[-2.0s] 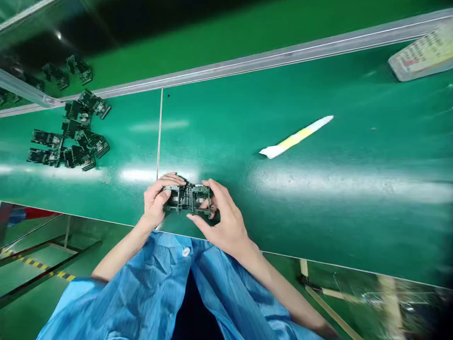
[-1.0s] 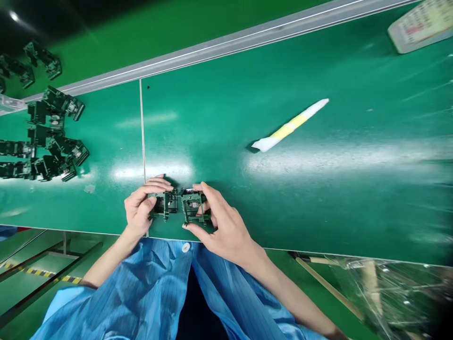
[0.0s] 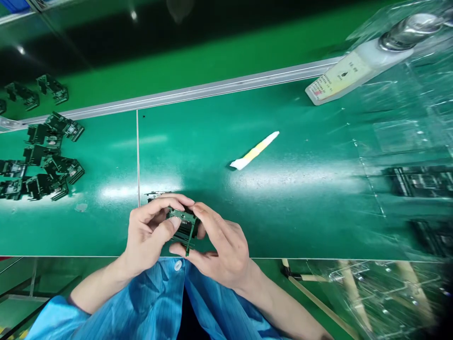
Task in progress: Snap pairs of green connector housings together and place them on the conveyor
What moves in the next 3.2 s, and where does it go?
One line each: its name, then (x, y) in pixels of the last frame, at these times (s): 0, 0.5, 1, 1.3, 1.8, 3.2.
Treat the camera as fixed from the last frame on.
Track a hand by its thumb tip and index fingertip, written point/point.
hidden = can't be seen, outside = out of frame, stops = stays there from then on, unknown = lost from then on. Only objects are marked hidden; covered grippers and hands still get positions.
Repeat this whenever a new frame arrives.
green connector housing: (157, 196) (157, 196) (149, 207) (148, 207) (152, 205) (140, 220)
green connector housing: (183, 229) (193, 204) (172, 210) (169, 214) (182, 207) (177, 220)
left hand: (180, 215)/(186, 209) (153, 224)/(146, 186) (156, 222)/(150, 189) (158, 229)/(151, 189) (162, 230)/(149, 192) (157, 238)/(142, 202)
right hand: (170, 244)/(190, 199) (189, 215)/(197, 189) (170, 215)/(172, 189) (168, 228)/(163, 193) (173, 221)/(181, 187) (183, 232)/(179, 198)

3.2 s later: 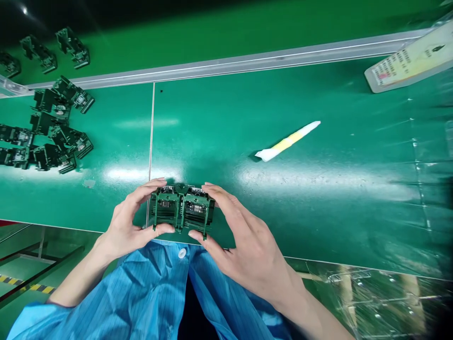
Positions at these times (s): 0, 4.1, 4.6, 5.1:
green connector housing: (62, 160) (62, 160) (58, 158) (134, 164)
green connector housing: (76, 143) (76, 143) (109, 152) (163, 167)
right hand: (200, 223)/(201, 186) (187, 107)/(188, 99) (61, 170)/(47, 141) (151, 180)/(134, 142)

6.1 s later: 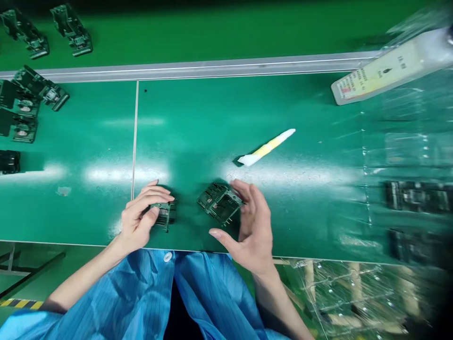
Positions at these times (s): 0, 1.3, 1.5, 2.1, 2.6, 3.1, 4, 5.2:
green connector housing: (162, 213) (158, 199) (158, 199) (150, 203) (153, 207) (176, 225) (154, 214) (141, 183)
green connector housing: (220, 203) (181, 240) (224, 193) (173, 210) (184, 213) (197, 212) (184, 213) (233, 189)
left hand: (159, 205)/(170, 204) (178, 232)/(194, 216) (142, 212)/(136, 177) (157, 224)/(155, 183) (158, 225)/(150, 183) (172, 234)/(178, 194) (159, 232)/(153, 189) (130, 190)/(143, 203)
right hand: (210, 221)/(249, 182) (186, 242)/(184, 219) (216, 207)/(221, 179) (172, 224)/(177, 188) (175, 226)/(183, 189) (192, 232)/(205, 179) (189, 227)/(195, 183) (239, 209)/(234, 209)

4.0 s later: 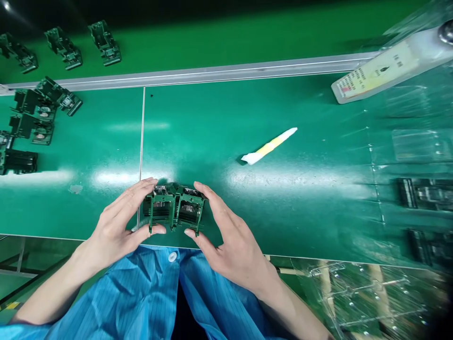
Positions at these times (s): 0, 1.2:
green connector housing: (162, 207) (151, 176)
green connector housing: (190, 210) (237, 184)
left hand: (166, 228)/(162, 183) (140, 185)/(152, 196)
right hand: (194, 224)/(201, 179) (243, 201)/(238, 201)

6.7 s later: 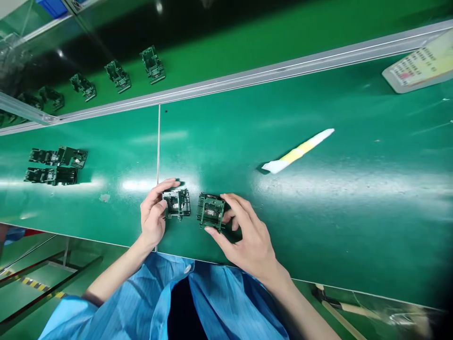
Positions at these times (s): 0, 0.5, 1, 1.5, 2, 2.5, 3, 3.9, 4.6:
green connector housing: (176, 203) (176, 206) (176, 208) (166, 207) (166, 207) (178, 209) (171, 225) (172, 224) (167, 223)
green connector housing: (211, 211) (207, 210) (208, 211) (200, 239) (197, 246) (201, 215) (189, 240) (207, 223) (201, 227)
left hand: (166, 199)/(172, 184) (172, 196)/(175, 197) (172, 228)/(160, 185) (197, 230)/(215, 213) (190, 235)/(204, 217) (183, 224)/(180, 191) (177, 249)/(178, 202) (184, 241)/(176, 193) (177, 249)/(167, 197)
right hand: (211, 220)/(219, 191) (206, 219)/(214, 192) (206, 222)/(214, 195) (194, 252)/(212, 221) (201, 253)/(216, 222) (198, 221)/(206, 197) (186, 249)/(192, 217) (193, 237)/(209, 196) (188, 243)/(206, 204)

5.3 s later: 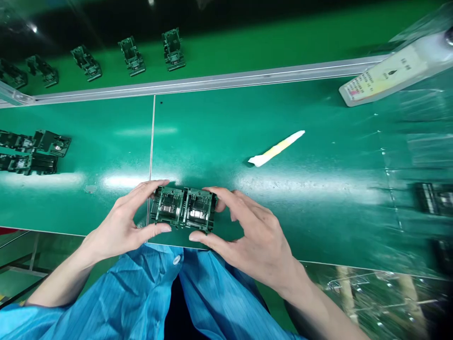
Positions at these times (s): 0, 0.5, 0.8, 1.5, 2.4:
green connector housing: (168, 206) (168, 215) (163, 186) (159, 177) (164, 180)
green connector housing: (199, 210) (198, 218) (205, 191) (231, 182) (222, 181)
left hand: (168, 227)/(168, 182) (167, 230)/(164, 192) (155, 200)/(162, 190) (139, 189)/(146, 194) (151, 184)/(160, 169)
right hand: (191, 226)/(205, 189) (188, 233)/(200, 197) (203, 208)/(207, 192) (243, 202)/(247, 210) (229, 190)/(233, 164)

